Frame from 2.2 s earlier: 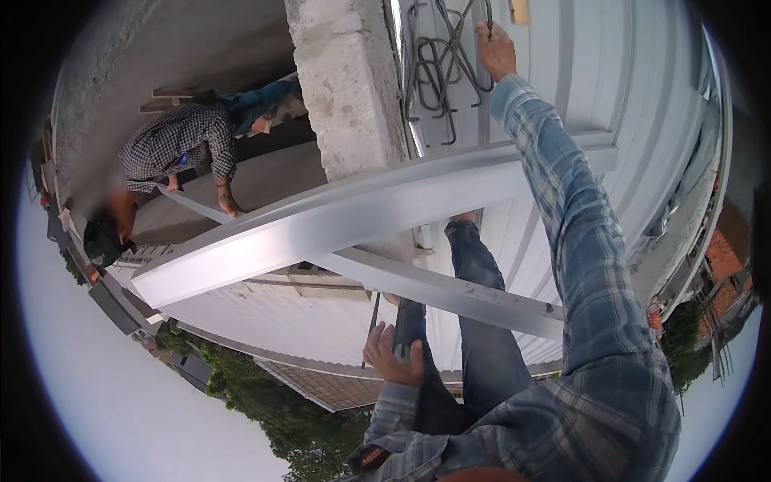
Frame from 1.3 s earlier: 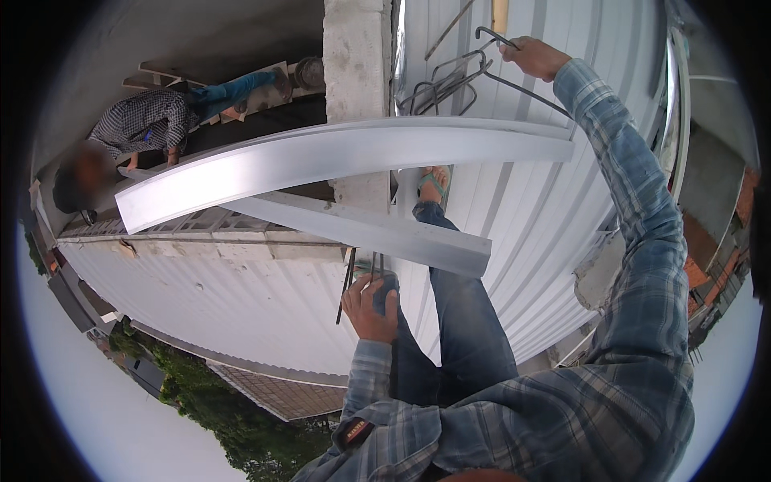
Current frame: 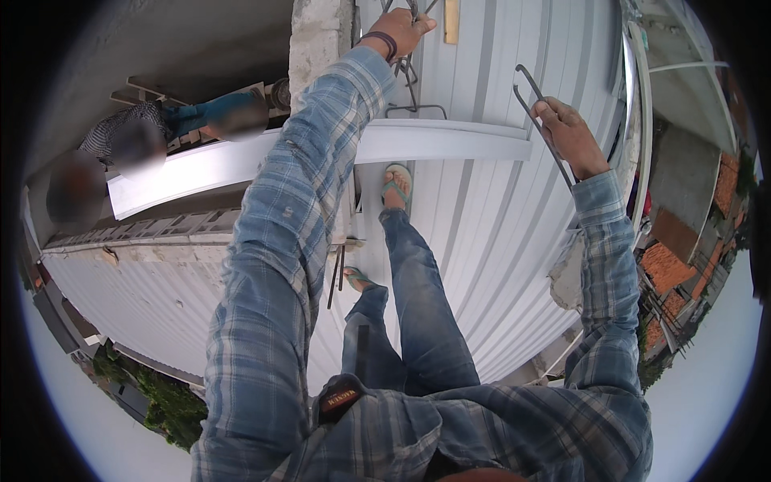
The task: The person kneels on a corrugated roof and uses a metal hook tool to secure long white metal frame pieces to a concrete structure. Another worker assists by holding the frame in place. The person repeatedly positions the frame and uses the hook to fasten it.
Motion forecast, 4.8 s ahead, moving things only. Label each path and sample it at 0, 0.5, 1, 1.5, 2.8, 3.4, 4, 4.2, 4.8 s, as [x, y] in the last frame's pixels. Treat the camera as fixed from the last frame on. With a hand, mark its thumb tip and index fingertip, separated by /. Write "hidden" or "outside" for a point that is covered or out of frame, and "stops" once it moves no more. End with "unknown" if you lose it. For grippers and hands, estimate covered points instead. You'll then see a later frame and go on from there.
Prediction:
dark bent rebar hook clamp: [542, 127] [528, 235] [399, 474] [318, 411] [336, 362] [372, 400] [362, 386] [350, 367] [283, 244]
dark bent rebar hook clamp: [407, 51] [373, 34] [204, 339] [314, 311] [322, 267] hidden hidden hidden [364, 353]
left hand: [437, 22]/[427, 26] outside [189, 479]/[187, 444] [263, 397]/[273, 396] [271, 321]/[282, 324] [324, 356]/[326, 351] [299, 335]/[301, 327] [276, 332]/[287, 321] [334, 362]/[339, 360]
right hand: [543, 105]/[536, 119] [536, 242]/[526, 250] outside/[437, 478] [285, 421]/[284, 414] [259, 345]/[268, 350] [326, 418]/[342, 412] [332, 419]/[329, 408] [325, 384]/[321, 371] [271, 216]/[270, 219]

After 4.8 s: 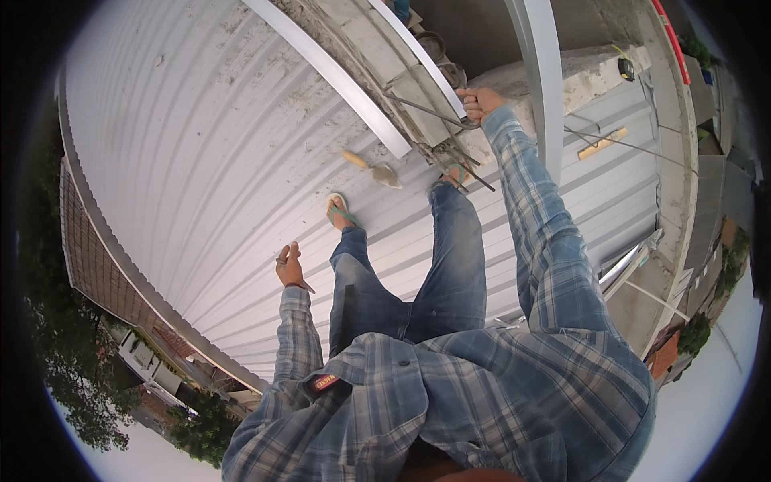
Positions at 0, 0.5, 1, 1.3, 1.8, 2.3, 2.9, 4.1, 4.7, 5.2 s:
dark bent rebar hook clamp: [434, 112] [429, 115] [402, 210] [389, 243] [406, 228] [457, 135] [442, 133] [402, 296] [304, 237] [295, 147]
dark bent rebar hook clamp: [293, 268] [320, 230] [370, 163] [379, 155] [394, 143] [409, 132] [391, 156] [355, 234] [243, 212] [193, 177]
left hand: [295, 244]/[289, 248] [338, 218]/[323, 215] [356, 138]/[360, 135] [342, 184]/[340, 187] [380, 185]/[377, 194] [392, 97]/[399, 108] [391, 110]/[396, 119] [368, 231]/[379, 235] [244, 197]/[261, 201] [169, 185]/[182, 200]
right hand: [467, 93]/[457, 92] [465, 90]/[455, 91] [393, 185]/[383, 186] [329, 200]/[340, 221] [361, 229]/[366, 248] [475, 97]/[469, 96] [462, 101]/[460, 103] [417, 251]/[401, 258] [298, 204]/[303, 211] [302, 87]/[308, 95]

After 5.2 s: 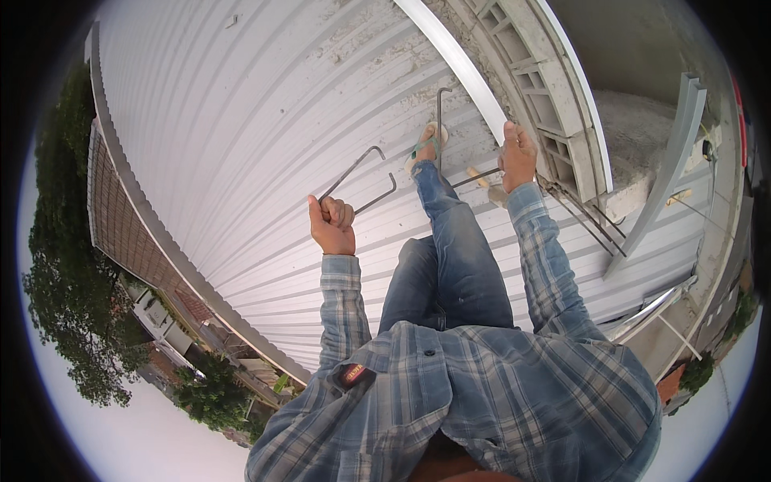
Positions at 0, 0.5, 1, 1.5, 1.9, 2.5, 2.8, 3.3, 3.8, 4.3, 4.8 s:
dark bent rebar hook clamp: [455, 169] [440, 101] stops
dark bent rebar hook clamp: [352, 190] [356, 132] [372, 94] [346, 98] [363, 106] [388, 118] [399, 107] [397, 117] [485, 185] [453, 205] [443, 179]
left hand: [310, 193]/[332, 217] [335, 128]/[348, 159] [352, 78]/[353, 86] [379, 33]/[374, 40] [365, 68]/[358, 78] [408, 37]/[410, 45] [409, 37]/[404, 42] [402, 67]/[399, 66] [312, 147]/[314, 130] [386, 23]/[386, 19] [408, 20]/[431, 15]
right hand: [506, 123]/[503, 129] [449, 84]/[459, 73] [462, 57]/[436, 58] [367, 1]/[352, 28] [352, 15]/[337, 41] [494, 79]/[478, 71] [498, 69]/[476, 63] [430, 29]/[408, 45] [483, 160]/[466, 172] [473, 194]/[465, 199] [448, 151]/[448, 155]

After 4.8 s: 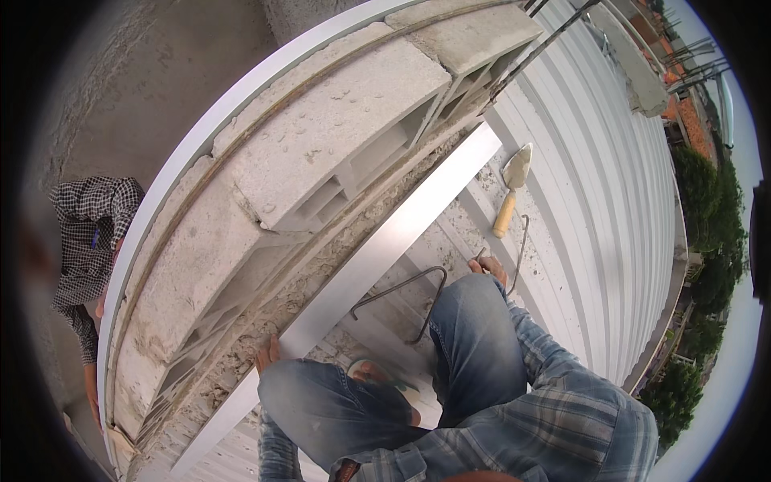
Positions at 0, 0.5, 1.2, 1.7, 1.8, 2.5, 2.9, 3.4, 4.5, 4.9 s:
long white aluminium bar: [331, 301] [322, 292] [279, 307] [261, 378] [256, 383] [226, 387] [187, 372] [246, 274] [221, 285] [219, 287]
left hand: [289, 358]/[272, 334] [265, 368]/[249, 359] [239, 405]/[207, 406] [257, 388]/[233, 384] [262, 388]/[237, 388] [199, 434]/[212, 394] [157, 426]/[167, 387] [138, 406]/[153, 381] [135, 408]/[146, 383] [134, 409]/[144, 382]
right hand: [474, 260]/[478, 256] [462, 245]/[464, 223] [457, 242]/[467, 220] [558, 113]/[510, 105] [536, 109]/[509, 102] [516, 79]/[495, 79] [495, 64]/[477, 69] [478, 69]/[465, 78] [452, 57]/[449, 78] [458, 48]/[446, 65]

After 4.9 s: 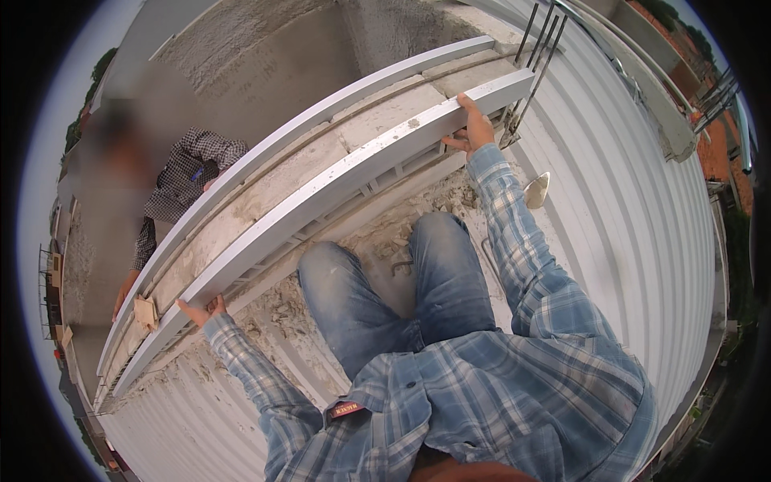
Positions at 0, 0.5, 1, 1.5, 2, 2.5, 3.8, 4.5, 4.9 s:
long white aluminium bar: [299, 211] [231, 267] [228, 262] [225, 264] [277, 217] [295, 199] [254, 237] [236, 251] [227, 260]
right hand: [459, 95]/[464, 108] [469, 89]/[469, 96] [471, 86]/[471, 94] [477, 86]/[473, 95] [456, 92]/[456, 106] [443, 94]/[455, 114] [454, 89]/[454, 99] [497, 101]/[497, 116] [385, 77]/[390, 64]

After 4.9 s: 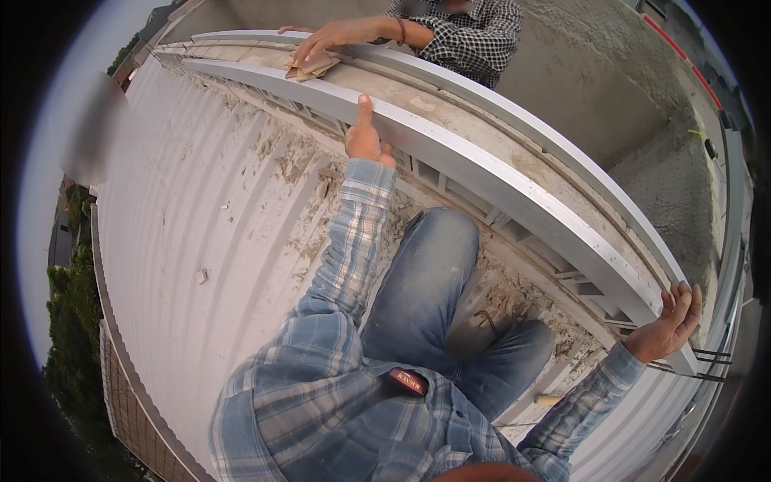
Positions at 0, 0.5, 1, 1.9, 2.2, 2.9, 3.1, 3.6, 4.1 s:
long white aluminium bar: [440, 147] [429, 142] [509, 182] [494, 186] [494, 184] [463, 176] [437, 161] [373, 124] [385, 122]
broken terracotta tile piece: [316, 64] [316, 64] [316, 64] [316, 64] [316, 64] [316, 64] [316, 64] [303, 56] [321, 33]
left hand: [368, 98]/[374, 112] [368, 97]/[365, 116] [529, 74]/[520, 46] [334, 78]/[329, 75] [340, 79]/[337, 75] [358, 83]/[354, 93] [356, 91]/[349, 102] [364, 105]/[355, 113] [371, 100]/[359, 108]
right hand: [687, 299]/[692, 289] [517, 208]/[545, 156] [606, 312]/[649, 292] [503, 420]/[501, 424] [516, 417]/[512, 429] [683, 368]/[693, 363] [559, 105]/[561, 76] [314, 66]/[335, 56] [333, 45]/[356, 41]

